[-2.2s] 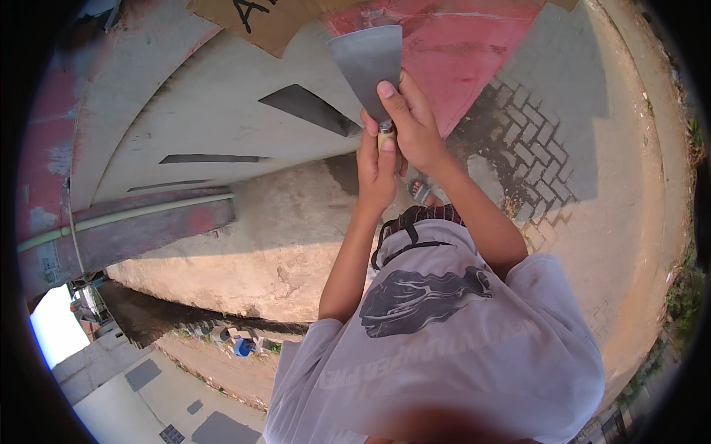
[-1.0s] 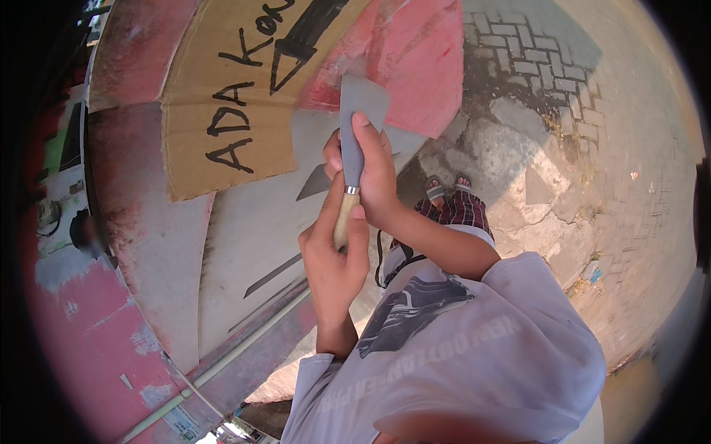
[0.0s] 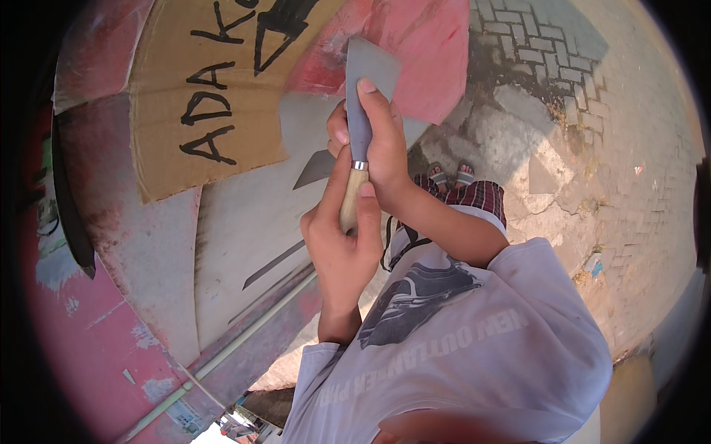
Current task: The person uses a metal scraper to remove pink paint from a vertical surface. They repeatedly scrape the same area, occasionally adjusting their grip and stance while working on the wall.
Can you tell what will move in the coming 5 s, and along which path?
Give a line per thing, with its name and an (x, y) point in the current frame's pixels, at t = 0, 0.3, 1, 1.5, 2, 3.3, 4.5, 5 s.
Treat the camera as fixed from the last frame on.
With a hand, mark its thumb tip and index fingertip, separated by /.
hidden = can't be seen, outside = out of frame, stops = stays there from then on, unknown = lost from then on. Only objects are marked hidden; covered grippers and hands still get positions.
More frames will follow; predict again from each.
metal scraper with wooden handle: (360, 135) (358, 143) (360, 149) (374, 134) (371, 141) (379, 132) (378, 133) (366, 150)
left hand: (363, 194)/(343, 156) (362, 200)/(344, 159) (373, 195)/(350, 153) (381, 192)/(360, 149) (385, 184)/(360, 141) (385, 190)/(363, 148) (390, 189)/(365, 149) (384, 195)/(358, 152)
right hand: (361, 81)/(349, 119) (365, 87)/(350, 127) (366, 83)/(353, 116) (370, 82)/(362, 120) (374, 77)/(362, 115) (371, 82)/(364, 125) (371, 82)/(367, 120) (362, 89)/(359, 129)

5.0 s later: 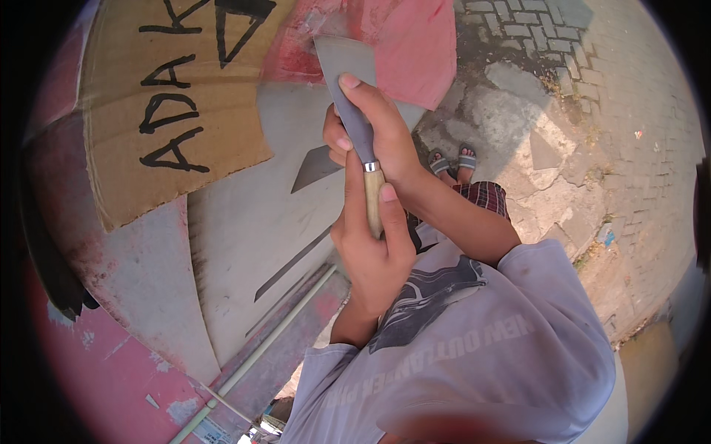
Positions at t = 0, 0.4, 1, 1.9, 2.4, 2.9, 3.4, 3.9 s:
metal scraper with wooden handle: (361, 137) (368, 121) (361, 130) (354, 137) (361, 118) (361, 117) (361, 117) (360, 126)
left hand: (387, 185)/(352, 141) (391, 180)/(358, 138) (381, 178)/(348, 139) (381, 186)/(347, 145) (384, 173)/(351, 134) (384, 173)/(349, 131) (385, 166)/(350, 125) (388, 174)/(350, 133)
right hand: (348, 70)/(350, 116) (353, 61)/(357, 110) (345, 69)/(341, 110) (347, 73)/(347, 119) (349, 65)/(349, 106) (350, 64)/(350, 104) (353, 57)/(352, 99) (350, 64)/(348, 103)

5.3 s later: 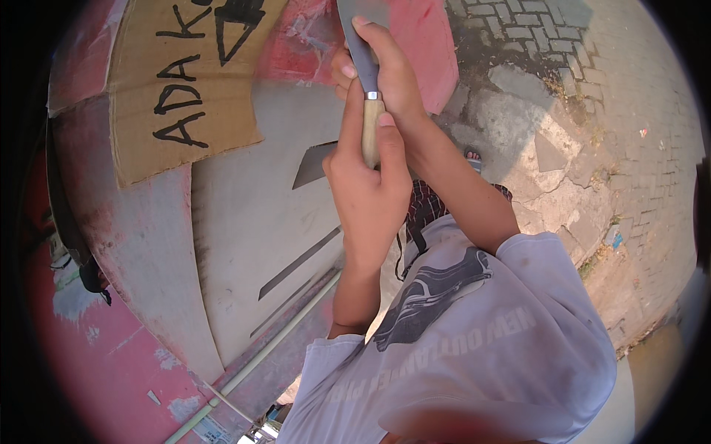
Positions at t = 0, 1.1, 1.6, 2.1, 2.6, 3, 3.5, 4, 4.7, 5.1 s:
metal scraper with wooden handle: (367, 70) (370, 70) (376, 77) (384, 42) outside (482, 1) (458, 52) outside outside outside
left hand: (387, 131)/(363, 99) (385, 118)/(359, 82) (371, 146)/(344, 113) (410, 230)/(412, 212) (441, 213)/(446, 194) (463, 152)/(453, 112) (455, 62)/(411, 37) (442, 7)/outside outside outside
right hand: (357, 25)/(359, 62) (363, 16)/(361, 57) (375, 24)/(360, 46) (372, 42)/(389, 32) outside (477, 4)/outside (456, 58)/(433, 48) outside outside outside

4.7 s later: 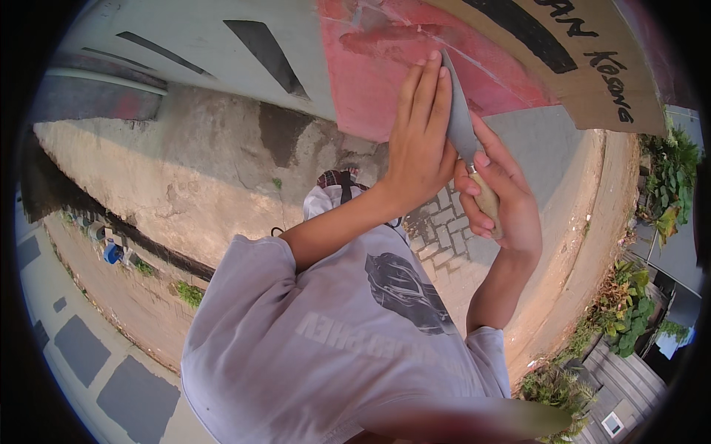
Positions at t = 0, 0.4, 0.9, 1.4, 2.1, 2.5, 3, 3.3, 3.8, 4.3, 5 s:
metal scraper with wooden handle: (465, 144) (476, 137) (477, 138) (481, 138) (482, 137) (451, 122) (487, 138) (476, 129) (468, 130) (462, 129) (444, 118)
left hand: (448, 131)/(447, 69) (454, 123)/(456, 67) (455, 122)/(457, 68) (462, 113)/(457, 64) (452, 110)/(455, 68) (423, 96)/(429, 55) (447, 102)/(465, 73) (430, 92)/(446, 57) (437, 87)/(445, 61) (436, 89)/(444, 63) (407, 80)/(418, 50)
right hand: (483, 151)/(463, 114) (494, 146)/(473, 110) (496, 148)/(480, 113) (493, 138)/(475, 109) (496, 143)/(476, 114) (476, 130)/(456, 104) (508, 137)/(481, 117) (494, 122)/(469, 106) (488, 123)/(465, 106) unknown

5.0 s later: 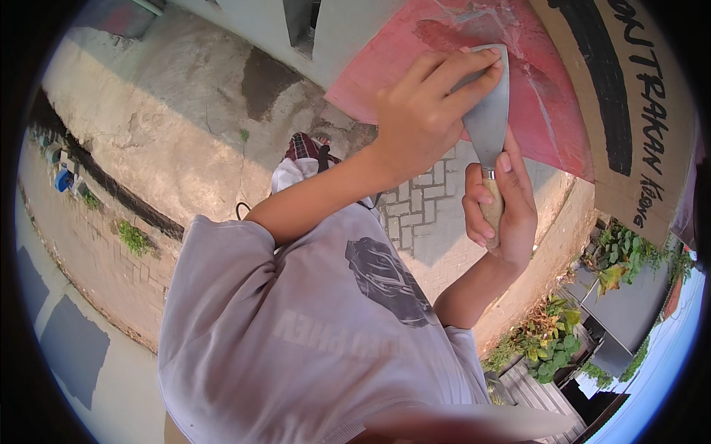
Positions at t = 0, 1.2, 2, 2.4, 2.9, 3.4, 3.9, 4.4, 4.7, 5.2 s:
metal scraper with wooden handle: (488, 144) (497, 142) (496, 142) (487, 131) (482, 132) (477, 126) (487, 137) (472, 131) (471, 123) (465, 120)
left hand: (463, 91)/(495, 72) (483, 90)/(509, 64) (472, 85)/(499, 61) (468, 79)/(496, 57) (452, 73)/(487, 52) (447, 63)/(483, 45) (446, 73)/(490, 52) (443, 72)/(480, 44) (438, 68)/(485, 46) (434, 60)/(473, 39)
right hand: (512, 147)/(484, 110) (524, 151)/(499, 117) (515, 145)/(487, 116) (514, 139)/(485, 109) (507, 138)/(479, 110) (492, 138)/(469, 101) (503, 144)/(477, 105) (492, 138)/(467, 101) (486, 135)/(461, 99) (479, 131)/(458, 93)

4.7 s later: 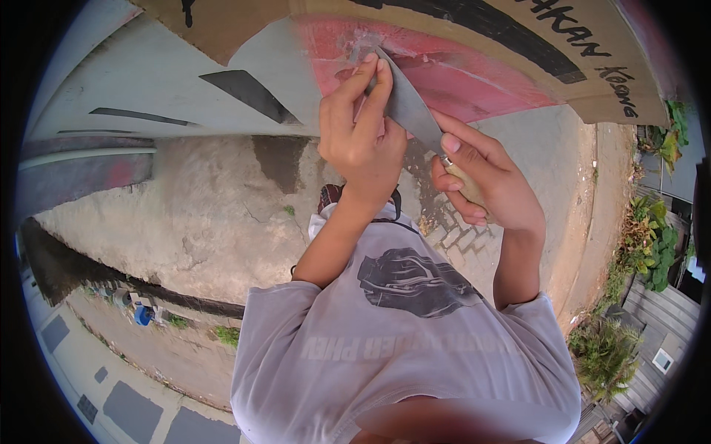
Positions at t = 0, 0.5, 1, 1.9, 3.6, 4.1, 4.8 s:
metal scraper with wooden handle: (425, 131) (420, 131) (406, 130) (411, 135) (394, 128) (396, 140) (402, 223)
left hand: (375, 100)/(388, 62) (369, 95)/(377, 62) (369, 99)/(375, 69) (371, 110)/(373, 77) (351, 107)/(353, 73) (356, 125)/(354, 86) (381, 187)/(390, 177)
right hand: (438, 136)/(408, 114) (432, 136)/(402, 111) (425, 140)/(401, 117) (425, 138)/(404, 114) (408, 133)/(388, 109) (411, 143)/(389, 129) (392, 208)/(392, 229)

